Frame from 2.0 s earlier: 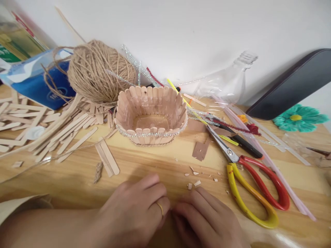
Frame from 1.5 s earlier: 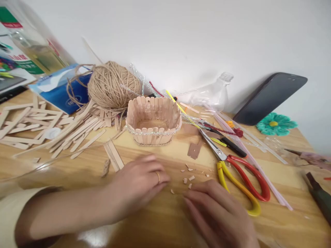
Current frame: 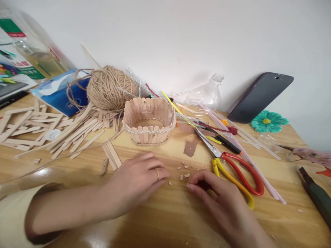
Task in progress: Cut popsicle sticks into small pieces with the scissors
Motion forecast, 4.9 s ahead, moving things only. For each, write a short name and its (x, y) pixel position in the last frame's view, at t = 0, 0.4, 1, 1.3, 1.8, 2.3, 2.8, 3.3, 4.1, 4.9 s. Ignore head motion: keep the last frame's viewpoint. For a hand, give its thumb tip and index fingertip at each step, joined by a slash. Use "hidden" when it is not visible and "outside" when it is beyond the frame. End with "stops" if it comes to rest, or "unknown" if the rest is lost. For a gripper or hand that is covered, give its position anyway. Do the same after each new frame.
small wood chip: (170, 183) (171, 183) (187, 169) (197, 166) (190, 163) (190, 162) (189, 161) (191, 163) (191, 165) hidden
small wood chip: (187, 185) (189, 178) (197, 165) (201, 160) (194, 163) (194, 161) (193, 161) (189, 164) stops
left hand: (166, 176)/(168, 179) (166, 177)/(169, 183) (182, 168)/(184, 166) (194, 164)/(193, 164) (187, 164)/(189, 162) (187, 162)/(191, 162) (187, 161)/(189, 158) (190, 164)/(189, 161) (189, 167)/(188, 164) (187, 159)/(191, 158)
right hand: (189, 182)/(189, 189) (190, 179)/(187, 172) (202, 164)/(206, 165) (208, 162)/(202, 146) (198, 163)/(202, 164) (197, 161)/(200, 161) (201, 160)/(201, 157) (192, 161)/(191, 171) (187, 166)/(189, 173) (189, 163)/(191, 171)

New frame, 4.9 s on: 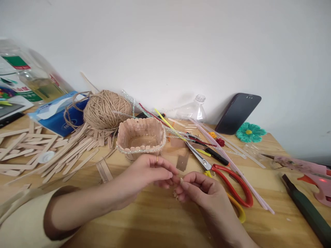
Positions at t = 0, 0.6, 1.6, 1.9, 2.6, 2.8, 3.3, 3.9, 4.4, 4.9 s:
small wood chip: (182, 180) (185, 178) (189, 175) (190, 176) (190, 177) (188, 178) (183, 182) (182, 184) stops
left hand: (176, 176)/(180, 175) (161, 180)/(164, 186) (163, 182)/(160, 186) unknown
right hand: (177, 180)/(180, 188) (181, 181)/(185, 188) (187, 176)/(189, 180) (189, 175)/(190, 181) (189, 176)/(189, 184) (187, 178)/(187, 183) (181, 183)/(182, 189) (181, 185)/(181, 192) (180, 188)/(182, 194) (177, 191)/(181, 193)

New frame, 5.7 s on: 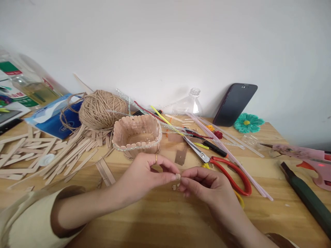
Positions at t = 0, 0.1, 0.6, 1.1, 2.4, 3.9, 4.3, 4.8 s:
left hand: (179, 177)/(180, 176) (179, 177)/(180, 175) (179, 178)/(181, 178) (179, 179)/(183, 178) (178, 177)/(183, 178) (176, 178)/(177, 180) (176, 181)/(175, 182) (173, 174)/(173, 175)

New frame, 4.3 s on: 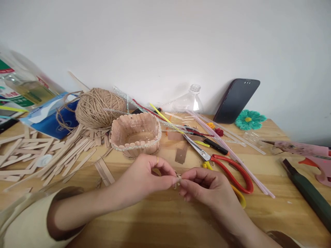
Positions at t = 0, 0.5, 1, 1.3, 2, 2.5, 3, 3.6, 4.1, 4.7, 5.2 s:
small wood sliver: hidden hidden hidden hidden hidden hidden (177, 176) (178, 176) (180, 171) (186, 179) (184, 177)
left hand: (176, 180)/(176, 182) (173, 174)/(173, 175) (175, 173)/(180, 171) (177, 175)/(181, 176) (167, 174)/(167, 174) (165, 171)/(165, 172) (152, 163)/(155, 159) (150, 171)/(152, 174) (161, 174)/(161, 172) (178, 182)/(174, 178) (183, 177)/(181, 174)
right hand: (176, 179)/(176, 185) (177, 176)/(177, 181) (175, 177)/(175, 181) (176, 179)/(174, 181) (189, 178)/(182, 179) (177, 185)/(174, 189) (196, 167)/(193, 169) (186, 171)/(180, 173) (185, 169)/(183, 173) (188, 174)/(195, 166) (191, 175)/(202, 167)

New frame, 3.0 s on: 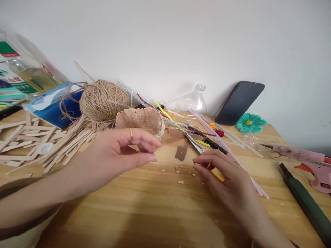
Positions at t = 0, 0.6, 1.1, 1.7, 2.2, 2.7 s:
small wood sliver: (178, 172) (179, 172) (182, 167) (189, 173) stops
left hand: (156, 156)/(159, 152) (154, 164)/(155, 167) (163, 168)/(164, 166) (180, 176)/(177, 172) (185, 172)/(184, 168) (188, 177)/(182, 172)
right hand: (197, 164)/(194, 166) (187, 167)/(180, 170) (186, 165)/(184, 169) (190, 170)/(197, 162) (193, 170)/(204, 163) (189, 171)/(194, 171)

